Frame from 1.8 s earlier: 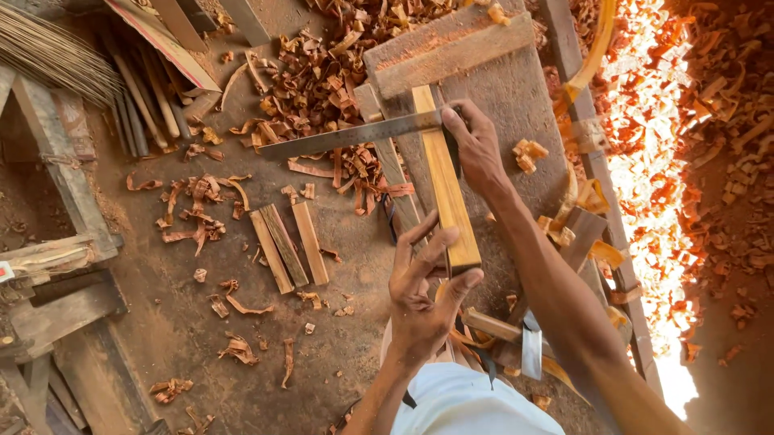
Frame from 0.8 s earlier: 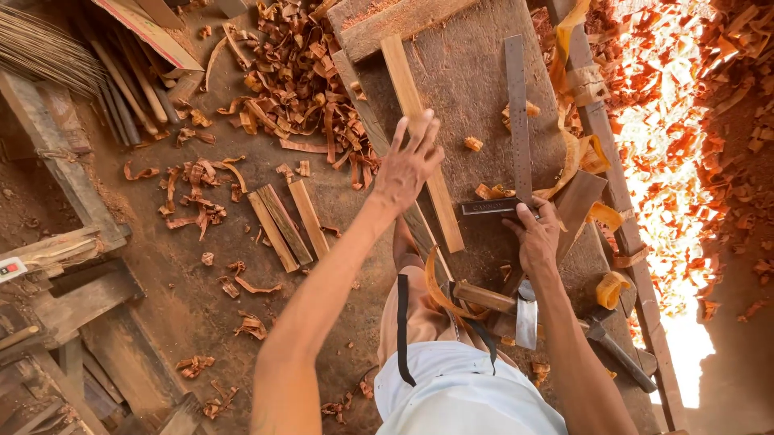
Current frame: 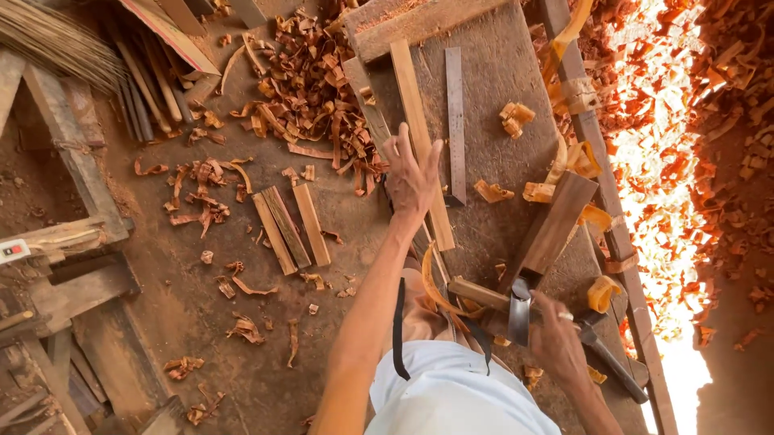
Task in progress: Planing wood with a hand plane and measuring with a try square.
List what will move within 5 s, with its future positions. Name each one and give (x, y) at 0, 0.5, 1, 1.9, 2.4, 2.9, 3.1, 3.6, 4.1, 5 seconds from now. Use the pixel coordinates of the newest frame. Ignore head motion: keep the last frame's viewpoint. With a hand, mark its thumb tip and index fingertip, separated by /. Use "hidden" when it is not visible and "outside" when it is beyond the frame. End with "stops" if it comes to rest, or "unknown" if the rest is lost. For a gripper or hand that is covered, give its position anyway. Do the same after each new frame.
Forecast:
long light wooden strip: (422, 145) (425, 299) stops
wooden hand plane with crossbar handle: (544, 245) (537, 243) (494, 206) (406, 143) (408, 157) (383, 20) (387, 19) (422, 175) (404, 91) outside
left hand: (437, 149)/(400, 130) (453, 245)/(425, 184) (431, 246)/(400, 200) (446, 235)/(384, 171) (444, 249)/(390, 187) (426, 101)/(363, 39) (429, 94)/(361, 28) (457, 270)/(407, 211) (441, 179)/(383, 118) (429, 83)/(363, 14)
right hand: (536, 323)/(533, 291) (489, 317)/(520, 283) (471, 290)/(491, 243) (440, 206)/(435, 156) (441, 224)/(435, 173) (410, 97)/(418, 60) (397, 87)/(417, 20) (444, 247)/(447, 199) (429, 169)/(428, 132) (399, 84)/(419, 6)

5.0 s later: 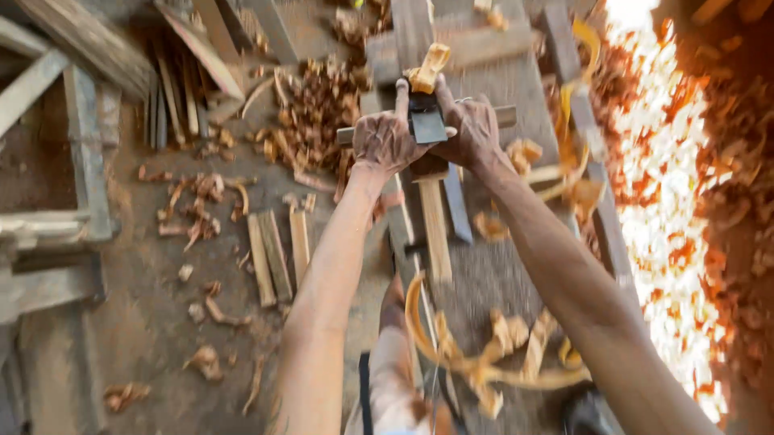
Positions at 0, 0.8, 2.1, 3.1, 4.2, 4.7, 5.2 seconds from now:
wooden hand plane with crossbar handle: (420, 73) (441, 152) (440, 221) (410, 55) (437, 204) (424, 91) (486, 119)
left hand: (450, 136)/(397, 81) (471, 232)/(419, 168) (471, 316)/(419, 251) (445, 110)/(422, 58) (437, 272)/(416, 231) (428, 138)/(400, 109) (413, 168)/(400, 163)
right hand: (423, 137)/(445, 75) (457, 219)/(464, 164) (467, 292)/(469, 242) (431, 117)/(429, 49) (474, 271)/(466, 225) (437, 146)/(446, 91) (489, 145)/(491, 131)

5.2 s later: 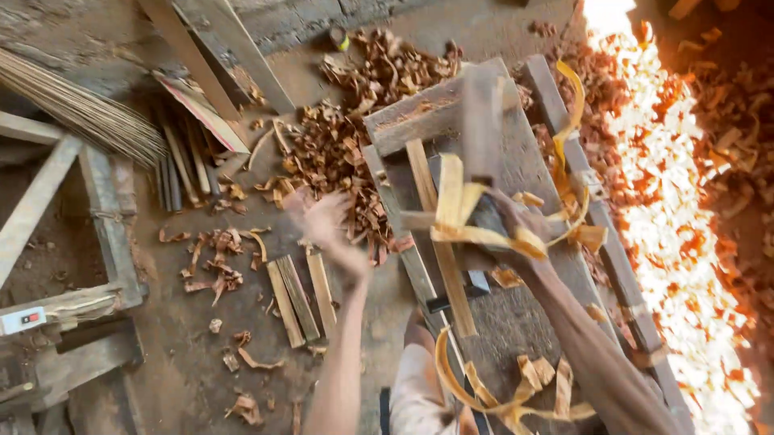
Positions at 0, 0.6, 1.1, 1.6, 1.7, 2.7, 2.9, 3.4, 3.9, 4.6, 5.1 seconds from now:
long light wooden strip: (441, 239) (441, 239) (451, 288) (441, 264) (440, 262) (444, 282) (443, 279) (441, 279) (448, 258) (455, 272) (434, 249)
metal try square with black handle: (475, 275) (475, 275) (469, 346) outside outside outside outside outside (481, 217) (443, 305) (408, 218)
wooden hand plane with crossbar handle: (484, 169) (570, 302) (566, 319) (566, 319) (566, 319) (566, 319) (566, 319) (566, 319) (566, 319) (566, 319) (563, 311)
left hand: (418, 239)/(404, 232) (432, 278)/(420, 263) (438, 350)/(438, 324) (338, 392)/(336, 378) (320, 391)/(320, 376) (438, 328)/(445, 313) (438, 328)/(444, 314) (423, 287)/(429, 272) (411, 211)/(413, 206) (447, 306)/(420, 290) (465, 305)/(434, 278)
right hand: (493, 219)/(493, 200) (550, 402)/(558, 363) (475, 385)/(479, 358) (464, 327)/(467, 306) (461, 322)/(463, 300) (462, 341)/(457, 322) (459, 337)/(455, 316) (451, 329)/(458, 295) (465, 320)/(470, 277) (489, 352)/(487, 326) (539, 411)/(548, 360)

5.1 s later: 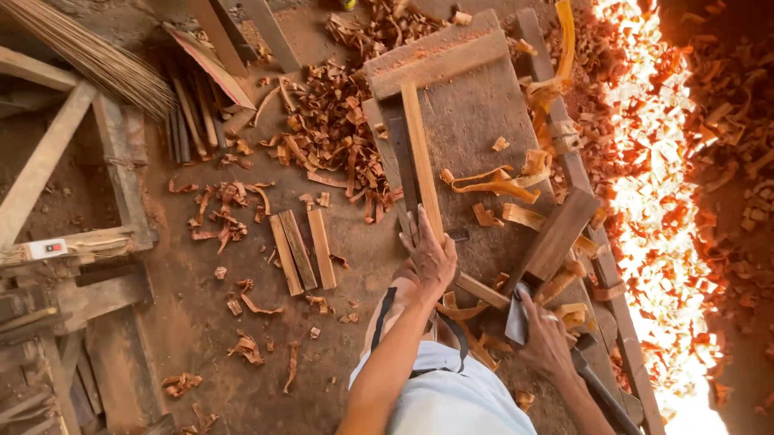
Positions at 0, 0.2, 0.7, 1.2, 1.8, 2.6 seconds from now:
wooden hand plane with crossbar handle: (545, 256) (547, 249) (406, 113) (415, 148) (415, 136) (414, 120)
left hand: (447, 233)/(418, 206) (438, 206)/(402, 184) (420, 154)/(401, 102) (444, 210)/(410, 165) (445, 205)/(413, 165) (444, 184)/(412, 142)
right hand: (512, 333)/(523, 286) (494, 291)/(524, 264) (421, 138)/(413, 107) (424, 206)/(422, 167) (433, 200)/(428, 163) (424, 169)/(425, 146)

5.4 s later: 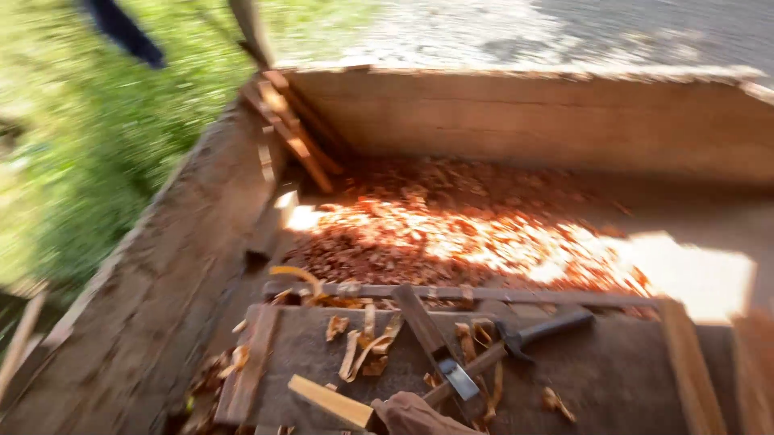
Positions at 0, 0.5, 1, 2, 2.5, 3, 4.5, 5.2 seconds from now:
long light wooden strip: hidden hidden outside (324, 387) (350, 379) (329, 356) (352, 377) (325, 414)
metal try square with black handle: hidden hidden (358, 373) (336, 276) (263, 318) (380, 336) (337, 380) outside

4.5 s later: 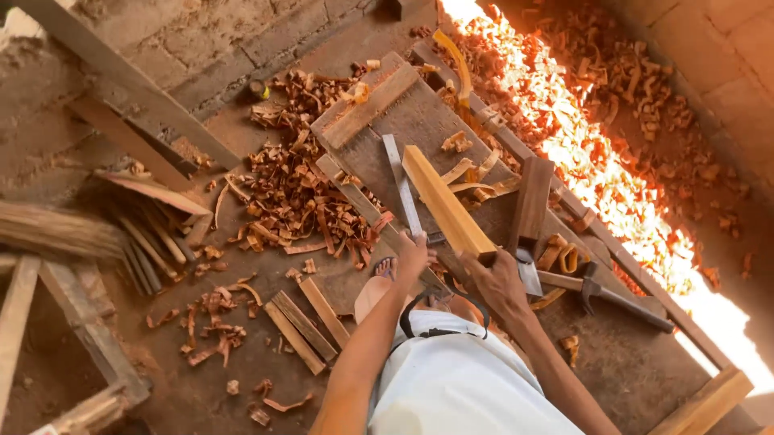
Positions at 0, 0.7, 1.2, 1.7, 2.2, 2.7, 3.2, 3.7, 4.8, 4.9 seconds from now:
long light wooden strip: (445, 203) (410, 219) (406, 222) (402, 252) (358, 174) (370, 202) stops
metal try square with black handle: (404, 193) (368, 228) (368, 228) (368, 207) (356, 205) (361, 225) stops
wooden hand plane with crossbar handle: (528, 224) (528, 224) (528, 224) (528, 224) (528, 224) (485, 242) (488, 240) (307, 103) (358, 219) (363, 217)
left hand: (424, 235)/(409, 233) (425, 244)/(418, 227) (416, 246)/(410, 226) (380, 241)/(362, 235) (382, 252)/(359, 244) (415, 275)/(383, 249) (412, 273)/(388, 244) (354, 169)/(315, 135) (422, 279)/(379, 251) (424, 279)/(381, 250)
right hand: (462, 257)/(469, 267) (438, 257)/(440, 232) (428, 262)/(433, 234) (437, 324)/(456, 315) (392, 250)/(408, 241) (496, 316)/(485, 272) (475, 303)/(493, 269) (354, 166)/(348, 147) (417, 272)/(398, 229) (417, 269)/(397, 225)

